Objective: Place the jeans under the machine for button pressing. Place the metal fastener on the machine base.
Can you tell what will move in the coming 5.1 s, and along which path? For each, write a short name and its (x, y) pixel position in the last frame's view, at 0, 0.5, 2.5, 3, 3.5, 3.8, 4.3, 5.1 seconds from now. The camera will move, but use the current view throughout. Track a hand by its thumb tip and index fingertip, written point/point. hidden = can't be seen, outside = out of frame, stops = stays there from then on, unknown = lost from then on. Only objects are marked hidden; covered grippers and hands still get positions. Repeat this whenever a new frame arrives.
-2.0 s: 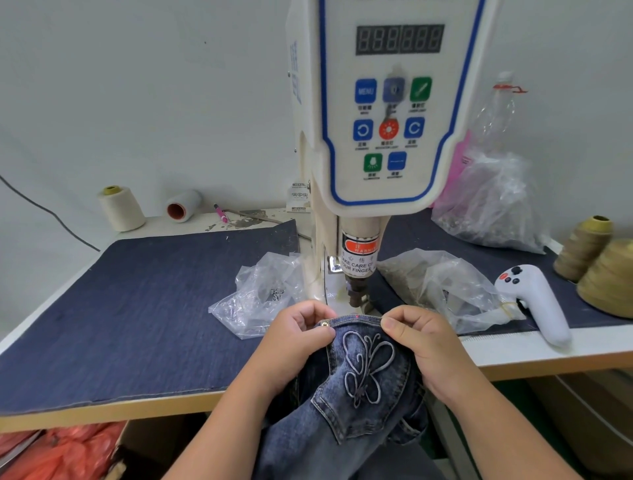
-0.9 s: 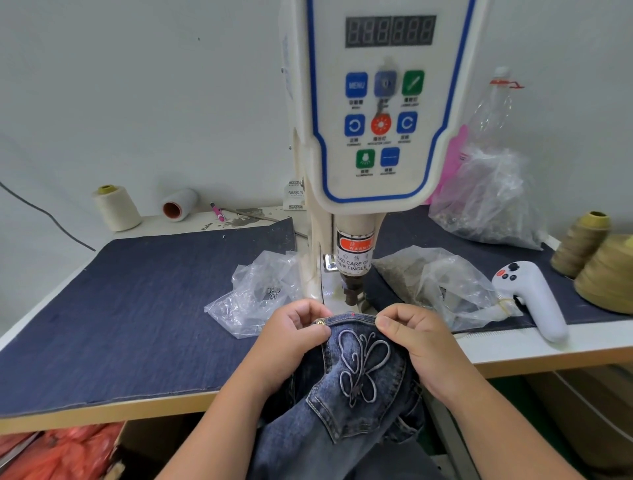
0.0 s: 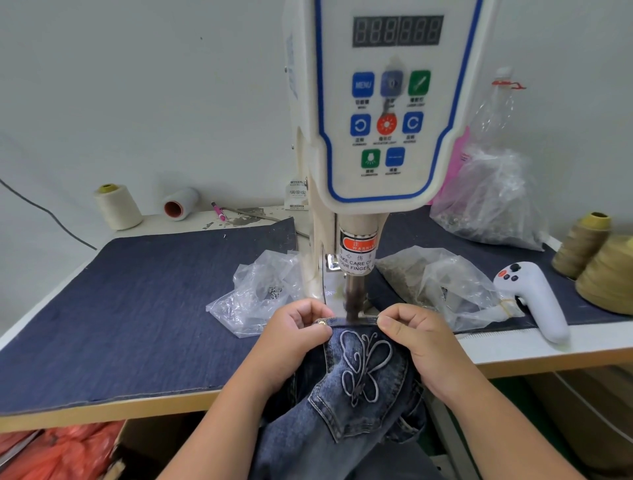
blue jeans with butterfly pockets: (338, 401) (336, 408) hidden hidden (47, 343) (144, 355) (147, 338) (147, 338)
right hand: (378, 320)/(371, 333) (379, 322)/(372, 334) (143, 405)/(133, 281) (150, 390)/(181, 280) (312, 415)/(305, 388) (452, 309)/(441, 307) (450, 298)/(438, 311) (449, 297)/(441, 303)

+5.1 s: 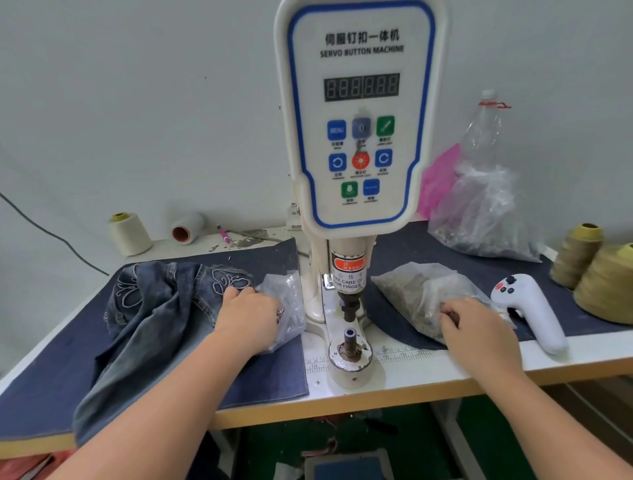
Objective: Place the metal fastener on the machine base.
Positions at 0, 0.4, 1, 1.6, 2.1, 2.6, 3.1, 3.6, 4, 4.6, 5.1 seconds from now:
small brass fastener cap: hidden hidden hidden hidden hidden hidden hidden (449, 307) (441, 307) (362, 350) (347, 342)
left hand: (268, 315)/(271, 312) (269, 318)/(271, 314) (267, 316)/(270, 317) (269, 294)/(272, 300) (335, 316)/(329, 337) (347, 323)/(339, 339) (339, 324)/(348, 324) (306, 327)/(317, 331) (303, 317)/(313, 321) (368, 351)/(373, 371) (356, 344)/(352, 362)
right hand: (447, 311)/(440, 318) (450, 310)/(444, 318) (448, 308)/(448, 320) (454, 307)/(452, 316) (455, 308)/(450, 313) (454, 308)/(450, 313) (455, 309)/(451, 314) (452, 310)/(449, 310) (438, 310)/(445, 311) (363, 357)/(360, 352) (364, 365)/(351, 345)

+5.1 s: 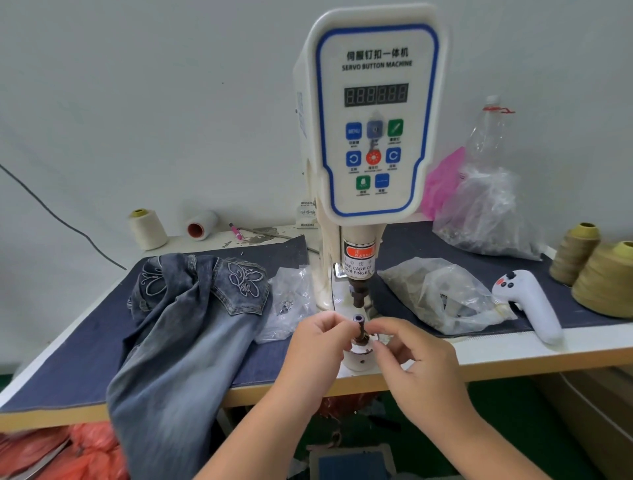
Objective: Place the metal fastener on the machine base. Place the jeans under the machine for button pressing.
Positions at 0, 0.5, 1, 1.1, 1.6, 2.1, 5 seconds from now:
blue jeans with butterfly pockets: (183, 353) (183, 353) (183, 353) (183, 353) (183, 353) (183, 353) (311, 414)
small brass fastener cap: (356, 325) (357, 314) (358, 309) (358, 308) (358, 306) hidden hidden
left hand: (364, 327)/(361, 342) (351, 312)/(359, 320) (350, 314)/(358, 314) (347, 318)/(359, 315) (346, 330)/(360, 312) (339, 327)/(356, 313) (303, 378)/(300, 382)
right hand: (371, 347)/(360, 328) (385, 354)/(376, 344) (387, 359)/(378, 348) (387, 360)/(378, 350) (390, 367)/(382, 357) (396, 379)/(386, 371) (320, 437)/(299, 393)

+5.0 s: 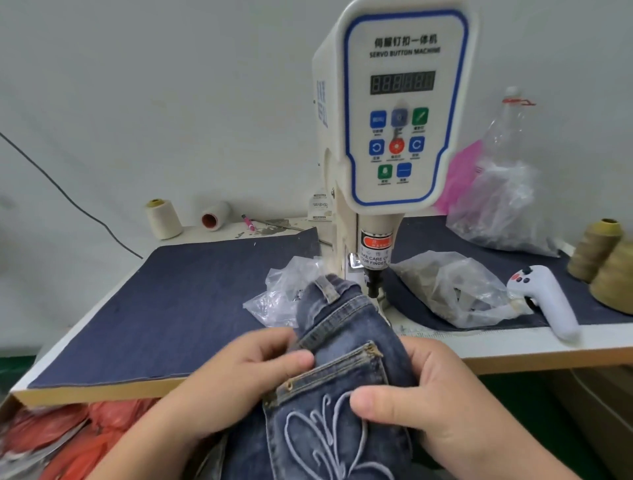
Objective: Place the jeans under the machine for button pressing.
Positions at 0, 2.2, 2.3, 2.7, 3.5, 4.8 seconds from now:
blue jeans with butterfly pockets: (331, 396) (397, 427) (410, 420) (381, 416) (379, 384) (372, 366)
left hand: (322, 361)/(317, 367) (365, 429)/(386, 366) (393, 453)/(410, 384) (338, 421)/(368, 381) (341, 309)/(333, 325) (343, 297)/(339, 289)
right hand: (342, 416)/(320, 375) (422, 423)/(406, 381) (411, 393)/(420, 372) (423, 417)/(382, 363) (409, 325)/(395, 328) (395, 283)/(383, 280)

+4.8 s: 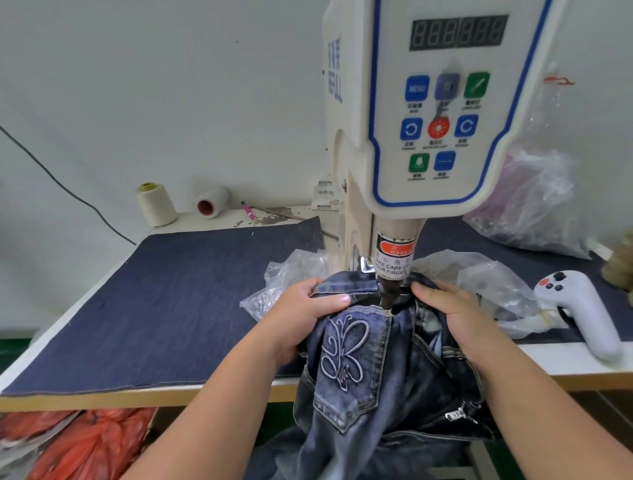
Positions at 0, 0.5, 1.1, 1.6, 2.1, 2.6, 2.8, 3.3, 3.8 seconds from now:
left hand: (350, 304)/(345, 293) (347, 305)/(344, 297) (353, 330)/(345, 304) (352, 328)/(347, 304) (353, 327)/(347, 304) (349, 325)/(347, 305) (342, 320)/(346, 306) (333, 310)/(338, 302) (329, 308)/(337, 303)
right hand: (410, 290)/(396, 283) (408, 318)/(397, 295) (401, 313)/(400, 296) stops

